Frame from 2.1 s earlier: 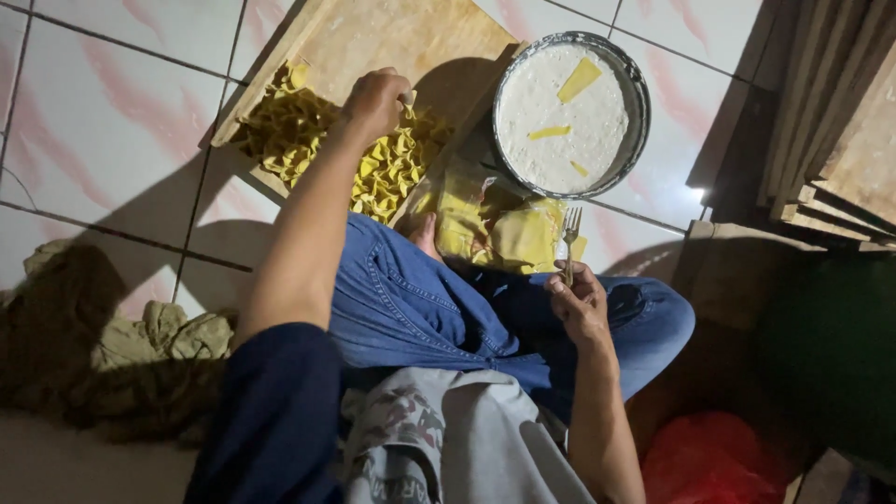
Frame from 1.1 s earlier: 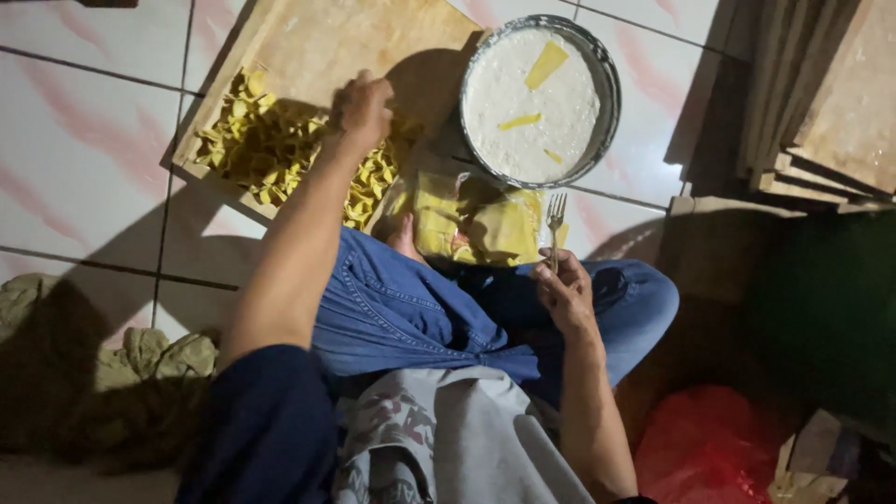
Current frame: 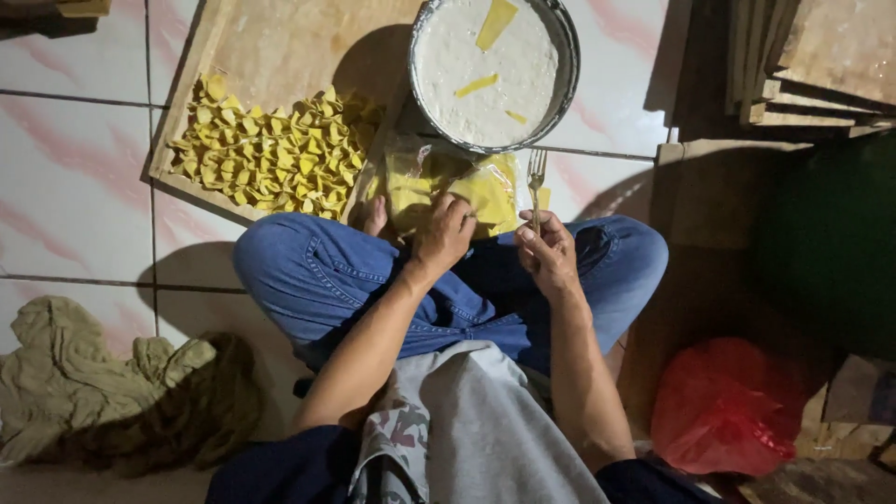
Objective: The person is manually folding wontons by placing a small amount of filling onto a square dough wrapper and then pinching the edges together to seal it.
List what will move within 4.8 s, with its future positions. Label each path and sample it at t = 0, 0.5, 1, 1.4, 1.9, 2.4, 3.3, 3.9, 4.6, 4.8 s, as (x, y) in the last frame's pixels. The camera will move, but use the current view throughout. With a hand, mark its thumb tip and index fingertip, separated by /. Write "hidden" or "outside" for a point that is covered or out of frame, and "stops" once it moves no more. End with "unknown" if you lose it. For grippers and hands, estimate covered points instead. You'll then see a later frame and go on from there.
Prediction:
metal fork: (536, 186) (530, 187) (495, 165) (527, 172) (512, 156) (483, 128) (465, 134) (414, 153) (414, 170) (420, 168)
yellow wonton wrapper: hidden (459, 201) (459, 203) (448, 198) (407, 187) (374, 145) (371, 145) (370, 146) (381, 152) (385, 159)
left hand: (473, 215)/(466, 216) (451, 196)/(454, 200) (494, 225)/(485, 204) (455, 198)/(456, 198) (420, 184)/(417, 180) (343, 126)/(357, 133) (342, 120)/(364, 119) (332, 125)/(357, 125) (354, 136)/(374, 140) (361, 138)/(376, 144)
right hand: (523, 231)/(524, 215) (517, 231)/(519, 217) (476, 204)/(475, 211) (501, 205)/(501, 216) (493, 204)/(494, 210) (503, 152)/(487, 138) (478, 146)/(463, 134) (455, 189)/(435, 171) (453, 193)/(436, 185) (458, 186)/(444, 178)

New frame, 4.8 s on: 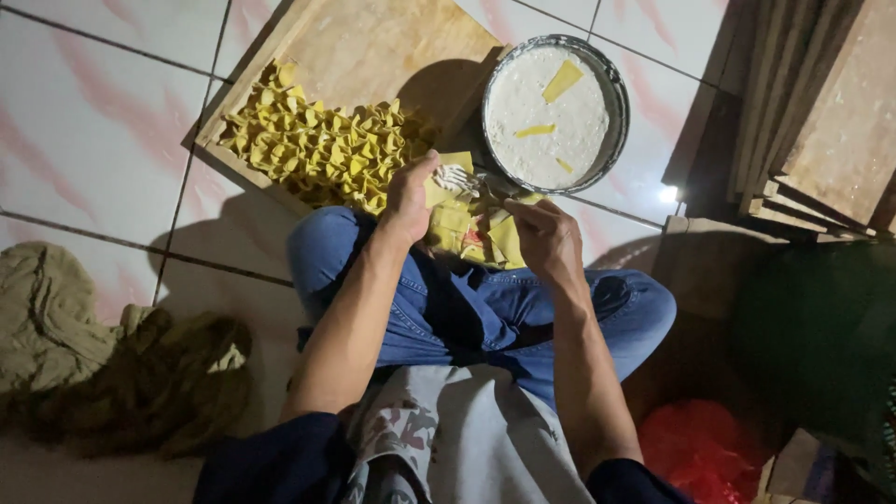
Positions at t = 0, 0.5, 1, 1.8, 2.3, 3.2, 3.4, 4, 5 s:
metal fork: (484, 193) (478, 206) (484, 214) (512, 203) (515, 207) (471, 214) (478, 231) (517, 224) (614, 245)
yellow wonton wrapper: (449, 178) (448, 166) (439, 168) (467, 199) (451, 170) (446, 171) (443, 172) (474, 214) (520, 239)
left hand: (434, 155)/(442, 163) (432, 143)/(443, 150) (419, 143)/(426, 141) (475, 183)/(469, 206) (446, 141)/(456, 162) (423, 142)/(441, 145) (414, 140)/(439, 141) (464, 189)/(474, 191) (506, 257)/(500, 234)
right hand: (517, 217)/(505, 207) (488, 227)/(474, 214) (509, 234)/(499, 225) (543, 210)/(530, 208) (536, 235)/(525, 211) (491, 244)/(480, 225) (497, 249)/(489, 237) (494, 229)/(499, 223) (545, 256)/(560, 248)

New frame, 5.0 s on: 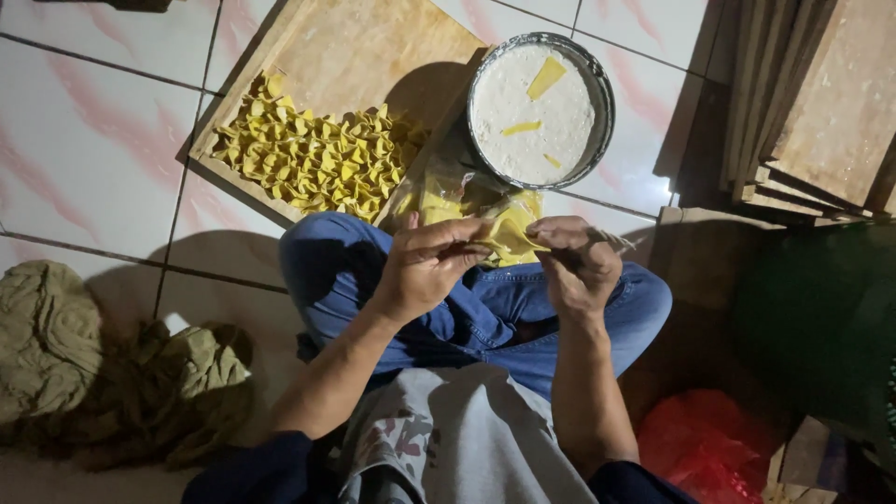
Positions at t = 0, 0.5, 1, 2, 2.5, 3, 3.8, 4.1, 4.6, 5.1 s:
metal fork: (599, 235) (569, 233) (573, 255) (534, 217) (524, 237) (530, 230) (586, 225) (581, 221) (533, 178) (528, 177)
yellow wonton wrapper: (507, 234) (503, 248) (493, 264) (377, 115) (349, 110) (351, 117) hidden hidden hidden hidden
yellow wonton wrapper: hidden hidden hidden hidden hidden hidden hidden (509, 237) (469, 196) (458, 193)
left hand: (494, 252)/(487, 230) (503, 245)/(506, 235) (485, 251)/(485, 259) (368, 129)/(375, 126) (335, 109)/(348, 101) (335, 112)/(346, 105) (509, 252)/(507, 255) (512, 226)/(508, 228) (472, 175)/(465, 188) (453, 170)/(446, 176)
right hand: (532, 249)/(547, 241) (513, 251)/(526, 244) (497, 267)/(516, 238) (515, 252)/(522, 230) (513, 266)/(512, 257) (517, 262)/(515, 252) (566, 250)/(558, 240) (571, 244)/(562, 229) (553, 202)/(539, 190) (559, 203)/(535, 185)

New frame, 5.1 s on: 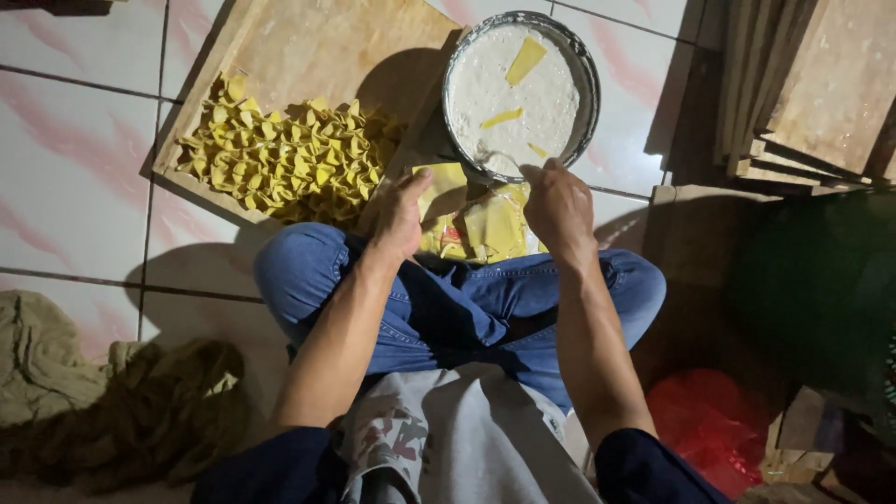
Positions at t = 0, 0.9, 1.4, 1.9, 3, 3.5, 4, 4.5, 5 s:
metal fork: (512, 168) (506, 165) (476, 185) (461, 211) (455, 211) (471, 219) (476, 213) (482, 212) (510, 210)
yellow wonton wrapper: (440, 189) (436, 186) (428, 180) (418, 180) (434, 189) (433, 190) (444, 206) (448, 216) (454, 221)
left hand: (432, 166)/(426, 171) (422, 166)/(425, 172) (410, 158)/(418, 162) (390, 156)/(410, 159) (416, 167)/(420, 183) (410, 169)/(424, 174) (434, 181)/(436, 181) (454, 186)/(458, 193) (457, 195)/(456, 214)
right hand: (545, 195)/(520, 176) (530, 175)/(514, 166) (512, 223)/(493, 202) (482, 239)/(474, 228) (490, 240)/(475, 230) (512, 244)/(501, 237) (520, 222)/(509, 215) (520, 217)/(510, 218) (549, 212)/(539, 208)

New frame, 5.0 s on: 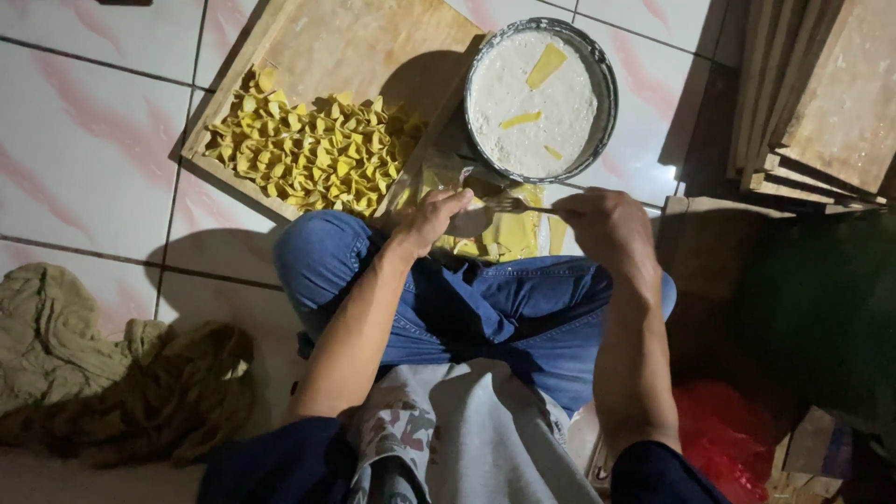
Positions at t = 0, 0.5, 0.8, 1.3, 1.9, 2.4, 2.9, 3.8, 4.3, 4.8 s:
metal fork: (525, 207) (465, 209) (449, 217) (464, 219) (510, 223) (552, 226) (594, 254) (557, 256) (536, 242) (529, 212)
yellow wonton wrapper: (469, 217) (446, 176) (439, 179) (439, 177) (470, 209) (490, 226) (507, 237) (505, 255) (492, 262) (435, 197)
left hand: (474, 191)/(471, 211) (435, 155)/(445, 158) (416, 158)/(430, 160) (424, 148)/(432, 152) (449, 175)/(466, 178) (470, 234)/(495, 207) (494, 258)/(491, 212) (498, 254)/(495, 252) (486, 266)/(488, 259) (433, 197)/(442, 195)
right hand: (563, 210)/(554, 206) (480, 236)/(468, 217) (473, 245)/(458, 226) (487, 248)/(476, 234) (494, 232)/(500, 222) (509, 242)/(538, 254) (534, 242)/(546, 242) (507, 258)/(521, 247) (499, 262)/(513, 246) (513, 245)/(524, 216)

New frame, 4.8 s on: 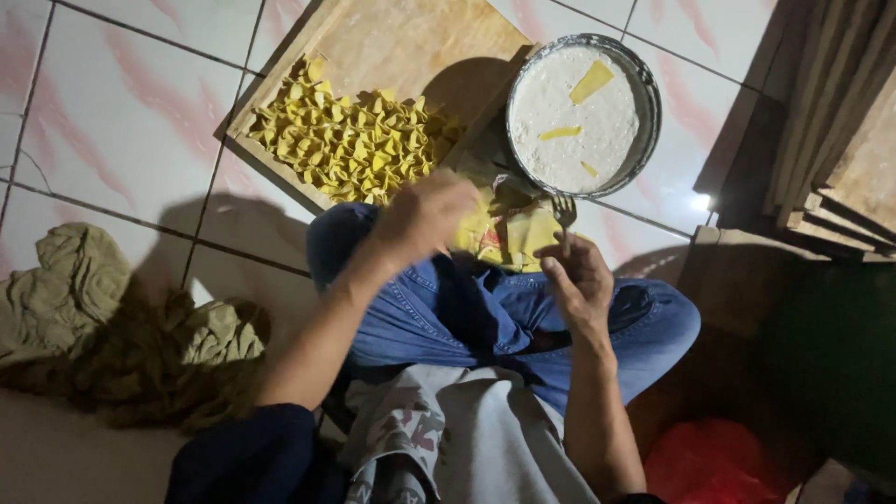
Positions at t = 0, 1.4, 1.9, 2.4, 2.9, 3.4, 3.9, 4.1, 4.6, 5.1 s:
metal fork: (564, 228) (607, 243) (612, 243) (585, 239) (560, 161) (554, 173) (546, 179) (549, 179) (515, 206) (500, 219)
yellow wonton wrapper: hidden hidden hidden (503, 205) (491, 202) (491, 200) (487, 197) (483, 196) (475, 192) (470, 191)
left hand: (471, 203)/(480, 202) (443, 128)/(456, 138) (538, 249)/(532, 250) (486, 177)/(493, 181) (495, 186)/(490, 193) (484, 182)/(482, 188) (483, 170)/(482, 182) (470, 174)/(474, 178) (455, 165)/(465, 169) (443, 167)/(456, 168)
right hand: (544, 259)/(558, 232) (588, 266)/(579, 260) (591, 269)/(586, 260) (579, 267)/(579, 250) (579, 192)/(562, 171) (576, 200)/(557, 183) (568, 200)/(551, 190) (570, 196)/(560, 184) (547, 249)/(529, 220) (523, 250)/(517, 237)

